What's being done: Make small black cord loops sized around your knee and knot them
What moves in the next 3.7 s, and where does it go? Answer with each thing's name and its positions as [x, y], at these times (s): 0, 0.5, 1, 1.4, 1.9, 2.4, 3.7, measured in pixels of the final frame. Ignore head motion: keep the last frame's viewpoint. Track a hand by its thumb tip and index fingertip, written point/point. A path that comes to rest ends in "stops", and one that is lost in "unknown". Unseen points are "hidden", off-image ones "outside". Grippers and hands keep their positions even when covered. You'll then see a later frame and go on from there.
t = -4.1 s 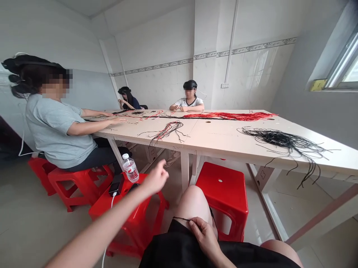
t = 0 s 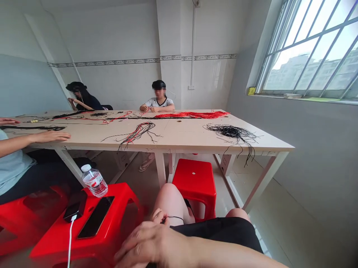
right hand: outside/[132, 251] [166, 222]/[162, 213] [168, 218]/[164, 221] [167, 219]/[162, 221] [167, 220]/[162, 221] [168, 220]/[163, 221] [171, 218]/[166, 218]

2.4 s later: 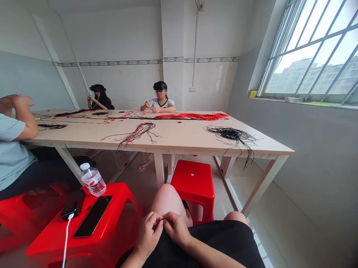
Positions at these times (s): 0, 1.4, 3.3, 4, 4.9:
black cord: [163, 218] [161, 219] [159, 218] [168, 203] [192, 205]
right hand: [165, 221]/[160, 222] [168, 220]/[163, 220] [167, 217]/[163, 219] [171, 204]/[167, 206] unknown

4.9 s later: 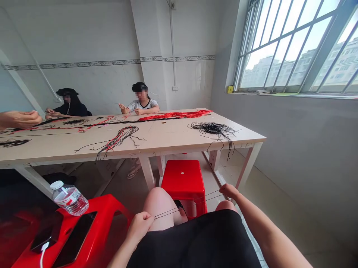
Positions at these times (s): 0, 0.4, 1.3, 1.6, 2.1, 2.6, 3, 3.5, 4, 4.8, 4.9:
black cord: [182, 205] [177, 220] [165, 219] [161, 220] [164, 218] [164, 215] [158, 216] [159, 217] [170, 212] [161, 218] [161, 217]
left hand: [151, 219]/[150, 224] [152, 220]/[151, 224] [155, 222]/[156, 227] [156, 222]/[156, 227] [158, 218]/[156, 224] [157, 219]/[156, 224] [154, 219]/[153, 225] [158, 217]/[155, 225] stops

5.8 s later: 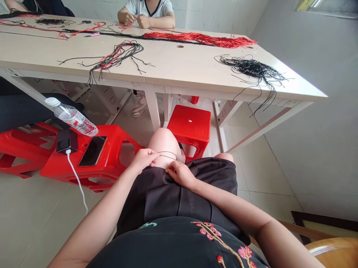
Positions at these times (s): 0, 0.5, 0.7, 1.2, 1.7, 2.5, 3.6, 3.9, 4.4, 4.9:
black cord: [168, 154] [165, 153] [163, 153] [161, 154] [159, 147] [157, 140] [159, 137] [159, 137] stops
left hand: [159, 155]/[156, 158] [159, 155]/[156, 159] [159, 156]/[157, 158] [158, 157]/[154, 160] [158, 150]/[155, 152] [157, 143]/[155, 143] [159, 139]/[157, 141] [158, 139]/[157, 141] [156, 141]/[155, 138] [153, 138]/[153, 139]
right hand: [166, 171]/[168, 169] [165, 167]/[167, 154] [164, 166]/[161, 156] [157, 165]/[163, 146] [161, 139]/[168, 130] [160, 127]/[165, 121] [156, 120]/[164, 127] stops

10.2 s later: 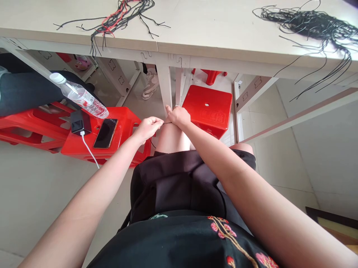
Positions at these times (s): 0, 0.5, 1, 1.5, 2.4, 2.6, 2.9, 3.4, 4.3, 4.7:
black cord: [166, 123] [165, 123] [169, 122] [175, 116] [180, 128] [176, 129] [180, 129] [183, 128] [181, 131] [181, 131]
left hand: [162, 123]/[163, 125] [162, 125]/[162, 126] [172, 124]/[171, 125] [169, 116]/[165, 118] [181, 123]/[183, 128] [180, 118]/[180, 128] [184, 124]/[179, 133] [189, 130]/[185, 135] [180, 128]/[179, 133] [181, 131]/[180, 134]
right hand: [166, 105]/[171, 114] [166, 105]/[171, 114] [166, 103]/[171, 115] [185, 104]/[183, 110] [188, 118]/[187, 127] [186, 120]/[185, 128] [185, 121]/[182, 128] [187, 126]/[185, 131] [186, 125]/[185, 131] [183, 126]/[185, 133]

